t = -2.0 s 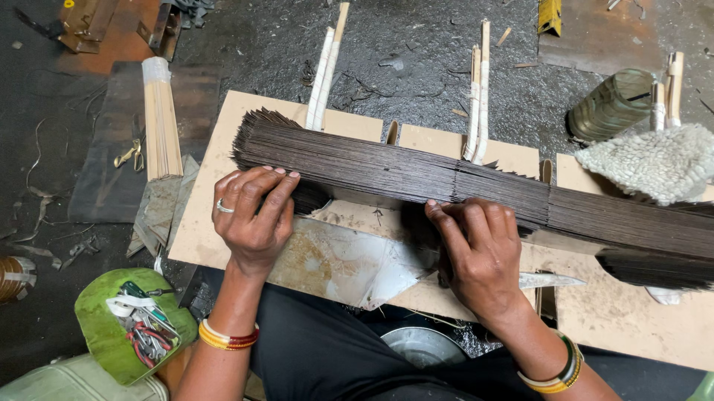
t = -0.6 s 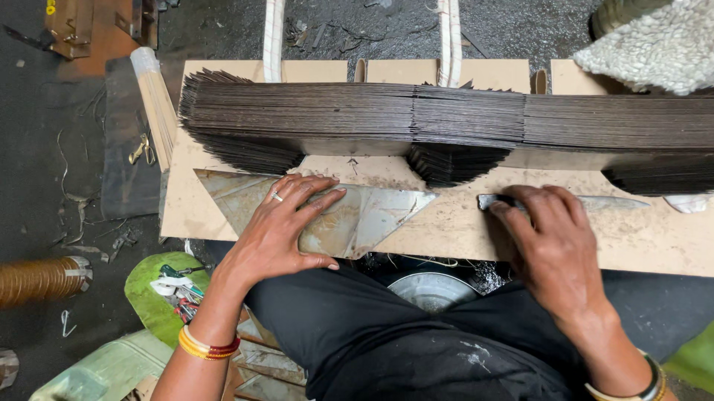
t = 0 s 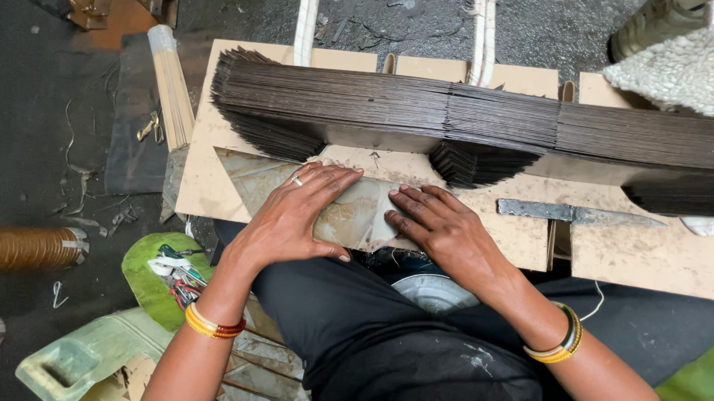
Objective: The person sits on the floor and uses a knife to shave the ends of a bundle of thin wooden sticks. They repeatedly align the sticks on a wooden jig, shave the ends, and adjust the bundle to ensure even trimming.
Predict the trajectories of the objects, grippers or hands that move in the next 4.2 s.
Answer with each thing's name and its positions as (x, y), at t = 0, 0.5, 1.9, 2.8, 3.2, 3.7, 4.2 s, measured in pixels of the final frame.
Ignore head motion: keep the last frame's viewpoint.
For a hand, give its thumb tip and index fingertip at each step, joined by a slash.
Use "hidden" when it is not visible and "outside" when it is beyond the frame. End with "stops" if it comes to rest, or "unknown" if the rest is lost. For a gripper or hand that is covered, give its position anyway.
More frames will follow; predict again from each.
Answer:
rust-stained trapezoid metal sheet: (335, 208) (335, 208) (335, 205) (336, 171) (361, 204) (419, 224) (424, 214)
left hand: (345, 261)/(359, 171) (343, 268)/(357, 170) (352, 246)/(356, 182) (301, 171)/(295, 165) (341, 220)/(346, 177) (283, 233)/(305, 206) (317, 245)/(315, 179)
right hand: (409, 236)/(390, 212) (410, 235)/(391, 213) (421, 227)/(399, 209) (422, 189)/(416, 178) (454, 224)/(452, 195) (528, 233)/(524, 207) (469, 237)/(467, 228)

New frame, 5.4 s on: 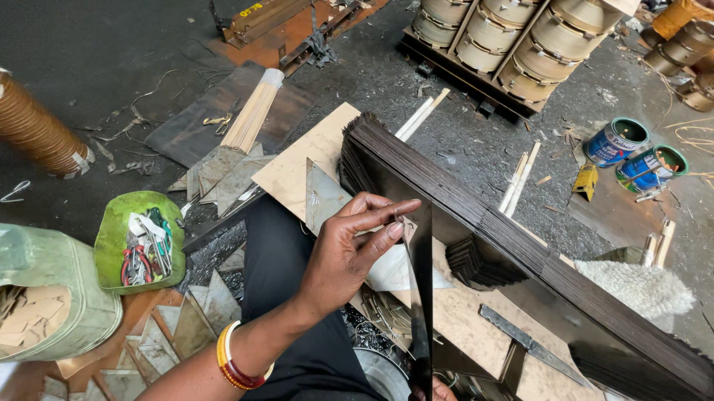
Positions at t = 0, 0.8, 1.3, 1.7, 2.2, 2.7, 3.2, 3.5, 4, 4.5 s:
knife with tape-wrapped handle: (533, 346) (533, 346) (533, 333) (546, 349) (594, 270) (557, 273) (559, 248) (575, 291) (585, 325) (654, 386)
rust-stained trapezoid metal sheet: (421, 306) (350, 315) (408, 264) (402, 253) (305, 159) (307, 159) (332, 155) (486, 169) (707, 287) (635, 327)
left hand: (403, 231)/(415, 205) (373, 348)/(391, 336) (377, 245)/(387, 240) (354, 227)/(365, 220) (279, 206)/(277, 188) (277, 213)/(275, 199) (302, 212)/(296, 194) (391, 211)/(397, 194) (572, 257)/(587, 246) (561, 284)/(583, 278)
right hand: (401, 344)/(385, 325) outside/(411, 389) (524, 358)/(521, 317) (545, 376)/(548, 357) (575, 285)/(598, 271) (543, 284)/(549, 262) (545, 272)/(550, 241) (557, 298)/(570, 297) (553, 321)/(572, 323) (607, 379)/(632, 382)

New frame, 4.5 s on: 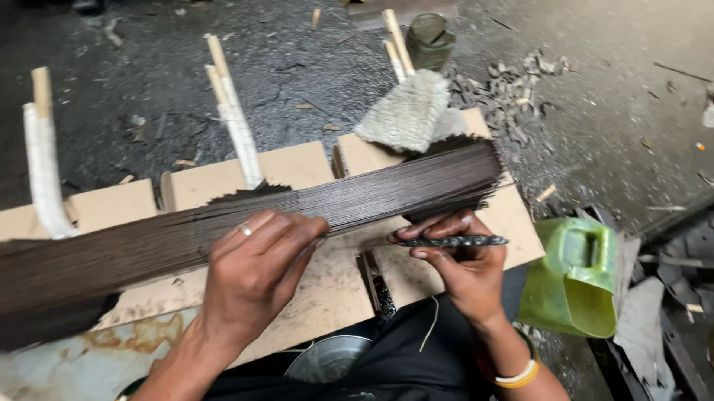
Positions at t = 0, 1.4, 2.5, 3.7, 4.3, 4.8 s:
knife with tape-wrapped handle: (444, 242) (555, 193) (552, 189) (530, 214) (532, 237) (527, 244)
rust-stained trapezoid metal sheet: (390, 217) (398, 211) (397, 208) (395, 206) (405, 209) (405, 208)
left hand: (309, 241)/(315, 221) (339, 233)/(340, 216) (340, 232)/(339, 216) (342, 226)/(345, 215) (350, 222)/(356, 219) (355, 223)/(360, 213)
right hand: (422, 250)/(435, 240) (543, 193)/(548, 190) (541, 192)/(549, 192) (529, 209)/(524, 208) (527, 222)/(529, 227) (515, 234)/(523, 235)

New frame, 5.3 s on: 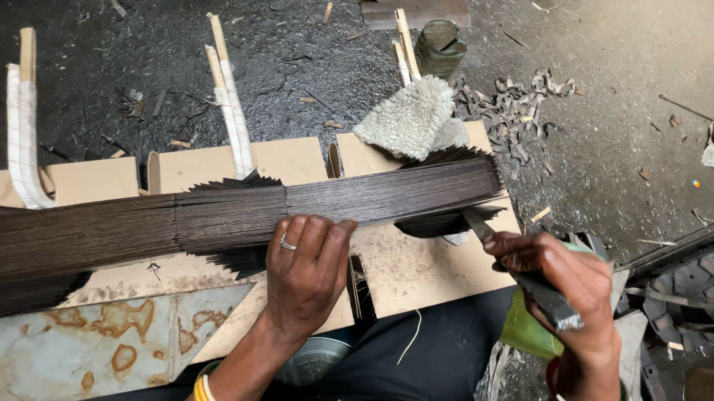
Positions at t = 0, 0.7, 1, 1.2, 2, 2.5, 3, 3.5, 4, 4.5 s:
knife with tape-wrapped handle: (519, 271) (517, 277) (515, 265) (564, 208) (415, 254) stops
left hand: (346, 230)/(349, 222) (348, 235)/(354, 220) (347, 237)/(356, 222) (348, 243)/(354, 225) (352, 235)/(349, 228) (351, 236)/(349, 235) (348, 236)/(345, 234) (344, 238)/(345, 230) (341, 231)/(342, 236) (329, 220)/(332, 240)
right hand: (512, 270)/(513, 257) (504, 269)/(510, 262) (516, 258)/(515, 253) (547, 223)/(549, 211) (461, 216)/(462, 207) (471, 205)/(472, 204) (469, 209)/(466, 203) (466, 210)/(464, 208) (471, 214)/(464, 208) (472, 223)/(466, 211)

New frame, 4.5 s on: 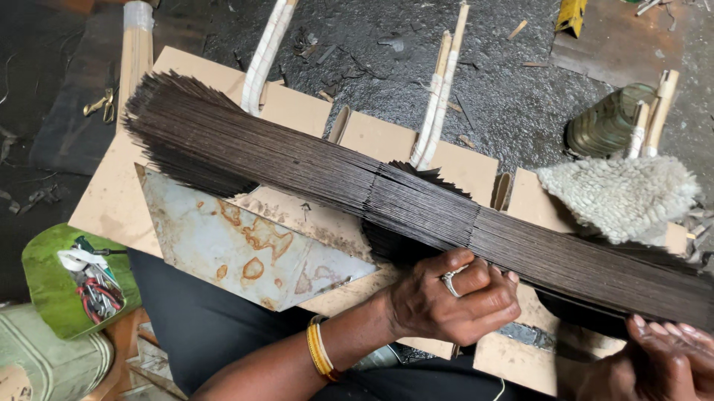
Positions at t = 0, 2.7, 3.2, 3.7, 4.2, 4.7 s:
rust-stained trapezoid metal sheet: (558, 296) (535, 277) hidden hidden hidden hidden
rust-stained trapezoid metal sheet: (240, 243) (240, 243) (240, 243) (240, 243) (245, 246) (230, 257)
left hand: (506, 278)/(495, 297) (434, 256)/(431, 243) (443, 234)/(433, 242) (323, 283)/(337, 239) (241, 308)/(263, 218) (187, 284)/(211, 260)
right hand: (629, 350)/(631, 334) (648, 298)/(643, 282) unknown

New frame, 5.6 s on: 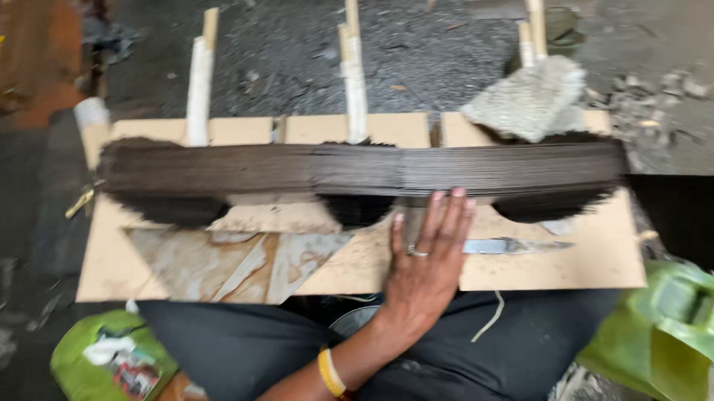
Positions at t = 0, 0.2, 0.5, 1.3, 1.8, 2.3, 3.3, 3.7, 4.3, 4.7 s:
rust-stained trapezoid metal sheet: (669, 217) (673, 209) (665, 191) (512, 195) (480, 195) (475, 196) (463, 202) (459, 194) hidden hidden
left hand: (462, 255)/(463, 208) (446, 255)/(461, 217) (435, 258)/(444, 228) (454, 263)/(470, 239) (372, 238)/(379, 215) (418, 214)/(428, 190) (416, 212)/(420, 200) (416, 226)/(424, 202) (263, 310)/(260, 228) (268, 310)/(258, 230)
right hand: (649, 235)/(657, 212) outside (705, 219)/(680, 168) (619, 197)/(564, 162) (523, 197)/(507, 183) (518, 204)/(491, 188) (491, 217)/(481, 195) (499, 213)/(485, 199) (302, 302)/(294, 254) (292, 298)/(288, 252)

